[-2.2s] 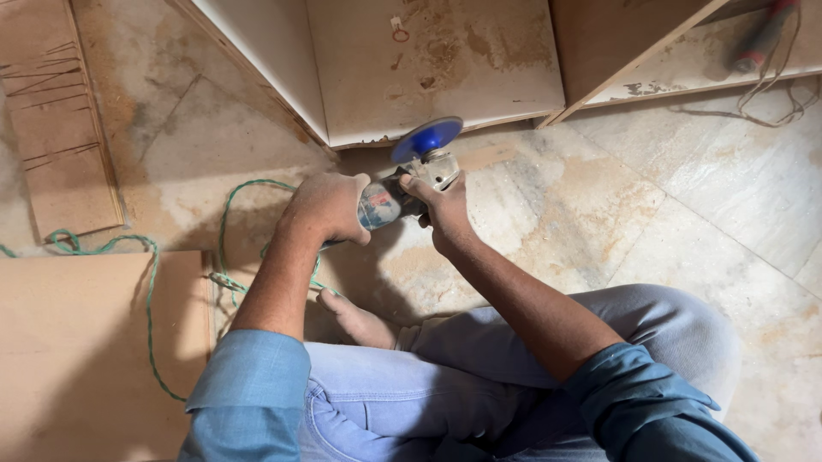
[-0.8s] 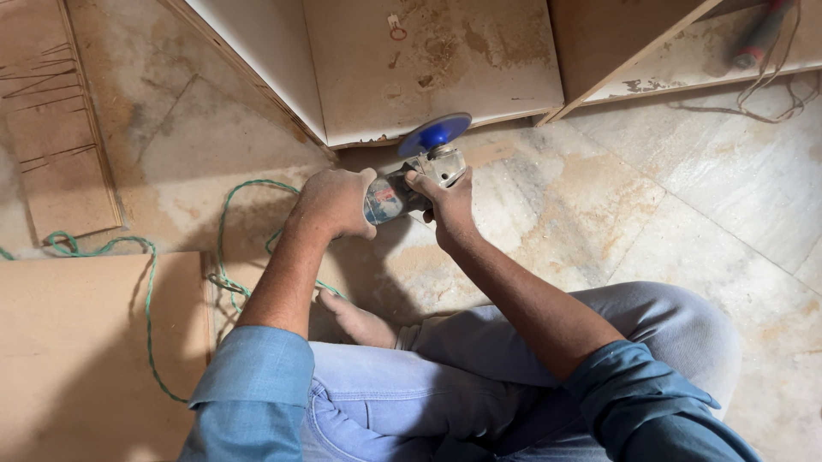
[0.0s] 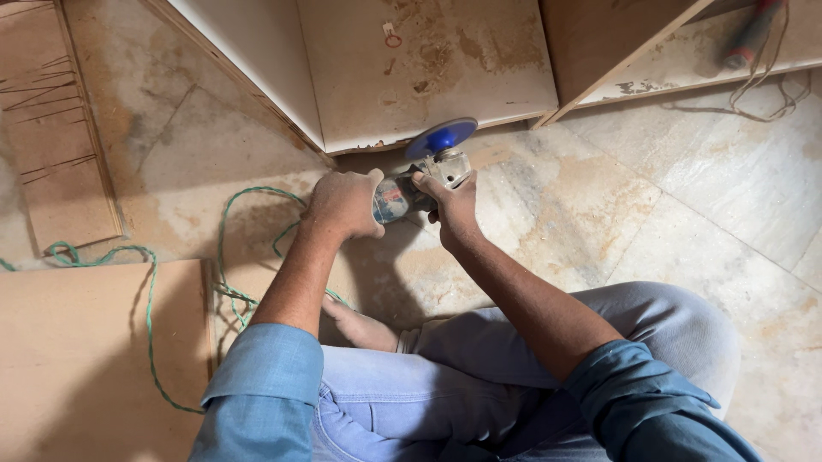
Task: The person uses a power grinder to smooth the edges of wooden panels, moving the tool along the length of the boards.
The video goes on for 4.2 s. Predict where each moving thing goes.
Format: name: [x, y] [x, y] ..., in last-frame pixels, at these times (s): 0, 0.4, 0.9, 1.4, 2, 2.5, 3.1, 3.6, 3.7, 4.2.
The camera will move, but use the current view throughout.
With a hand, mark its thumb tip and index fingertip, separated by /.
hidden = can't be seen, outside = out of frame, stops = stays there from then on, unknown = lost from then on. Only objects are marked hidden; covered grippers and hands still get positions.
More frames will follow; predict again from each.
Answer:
angle grinder with blue disc: [419, 182] [424, 180] [414, 182] [433, 175] [400, 187] [397, 186] [396, 197] [431, 162] [429, 181] [407, 201]
left hand: [375, 236]/[369, 194] [383, 231]/[377, 189] [372, 236]/[367, 193] [391, 223]/[383, 182] [361, 244]/[355, 200] [357, 241]/[352, 198] [348, 240]/[350, 203] [370, 204]/[374, 164] [374, 220]/[379, 179] [368, 247]/[366, 206]
right hand: [417, 176]/[445, 168] [424, 175]/[443, 162] [416, 177]/[441, 165] [433, 168]/[455, 157] [404, 184]/[426, 169] [399, 179]/[420, 166] [397, 192]/[420, 185] [436, 152]/[445, 146] [435, 171]/[443, 166] [411, 191]/[425, 188]

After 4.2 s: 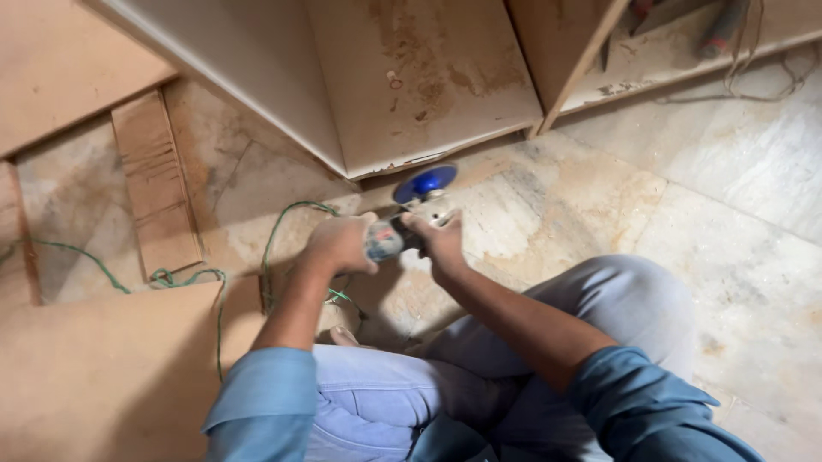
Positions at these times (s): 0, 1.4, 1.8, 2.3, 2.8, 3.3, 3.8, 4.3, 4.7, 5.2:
angle grinder with blue disc: [405, 223] [391, 210] [393, 210] [392, 210] [392, 210] [397, 209] [394, 213] [398, 207] [402, 204] [414, 199]
left hand: [372, 271]/[367, 232] [359, 265]/[352, 226] [360, 265]/[353, 227] [360, 266]/[353, 227] [359, 266]/[352, 226] [366, 263]/[356, 224] [363, 268]/[355, 229] [367, 263]/[358, 222] [371, 259]/[361, 219] [392, 249]/[374, 211]
right hand: [406, 214]/[421, 208] [389, 206]/[420, 192] [391, 207]/[422, 194] [390, 207]/[420, 192] [390, 206]/[421, 193] [395, 206]/[426, 191] [394, 208]/[423, 194] [397, 203]/[428, 189] [400, 201]/[431, 186] [412, 195]/[441, 180]

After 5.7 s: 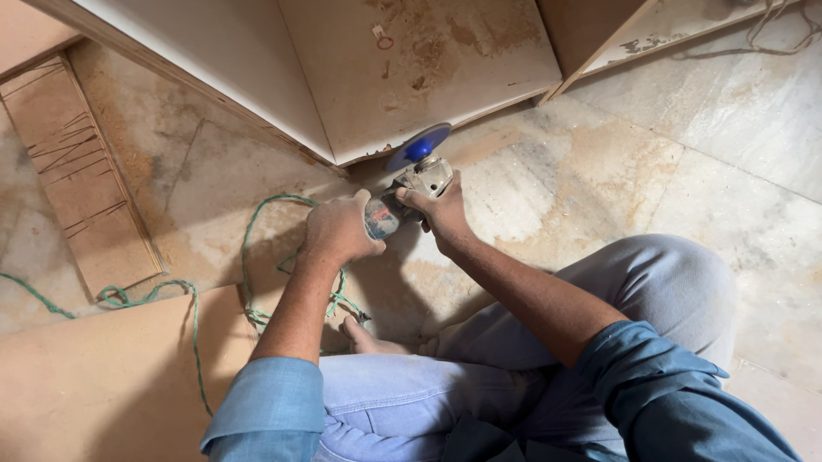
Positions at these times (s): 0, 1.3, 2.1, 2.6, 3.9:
left hand: [378, 251]/[362, 212] [367, 257]/[354, 217] [366, 254]/[353, 216] [364, 254]/[350, 217] [359, 250]/[350, 209]

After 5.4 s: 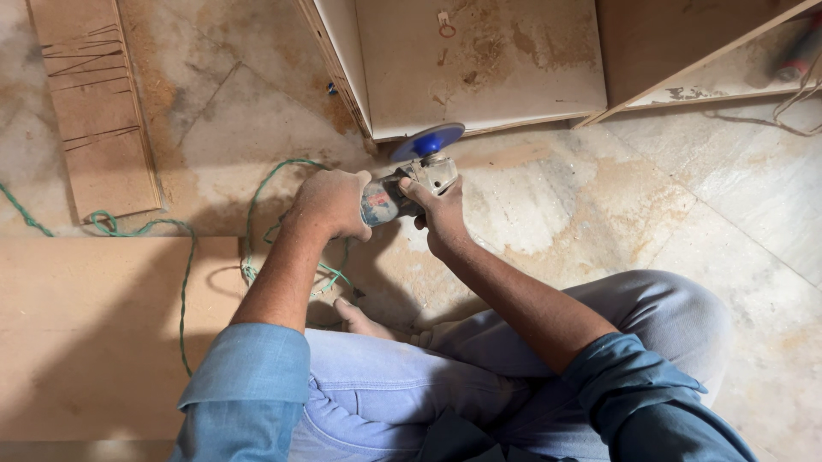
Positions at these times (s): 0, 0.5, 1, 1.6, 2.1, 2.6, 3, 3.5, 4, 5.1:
angle grinder with blue disc: [405, 185] [403, 186] [409, 183] [410, 192] [412, 185] [419, 180] [421, 179] [431, 178] [435, 175] [437, 176]
left hand: [359, 239]/[356, 196] [361, 242]/[357, 197] [363, 238]/[361, 195] [365, 242]/[364, 198] [371, 240]/[368, 199] [378, 235]/[373, 194] [382, 231]/[377, 187] [390, 228]/[384, 186] [394, 223]/[389, 182] [399, 226]/[392, 184]
right hand: [404, 183]/[429, 172] [403, 184]/[426, 174] [408, 182]/[435, 173] [409, 187]/[434, 180] [413, 181]/[431, 174] [420, 176]/[446, 170] [424, 175]/[450, 168] [431, 174]/[458, 165] [438, 172]/[463, 162] [440, 173]/[465, 161]

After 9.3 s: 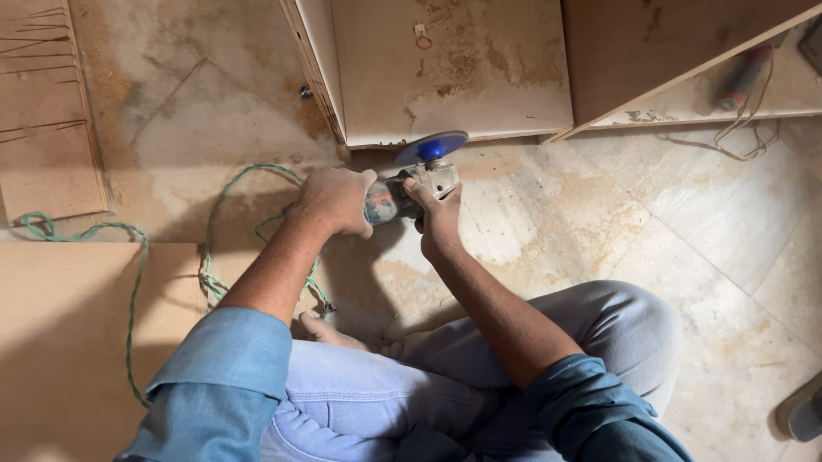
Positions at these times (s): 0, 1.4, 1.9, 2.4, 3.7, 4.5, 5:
left hand: [361, 235]/[360, 191] [367, 237]/[367, 191] [359, 236]/[360, 191] [350, 235]/[353, 190] stops
right hand: [409, 184]/[433, 176] [414, 182]/[437, 174] [408, 182]/[434, 177] [400, 181]/[425, 176] [395, 180]/[415, 173] [396, 182]/[410, 176] [399, 180]/[421, 174]

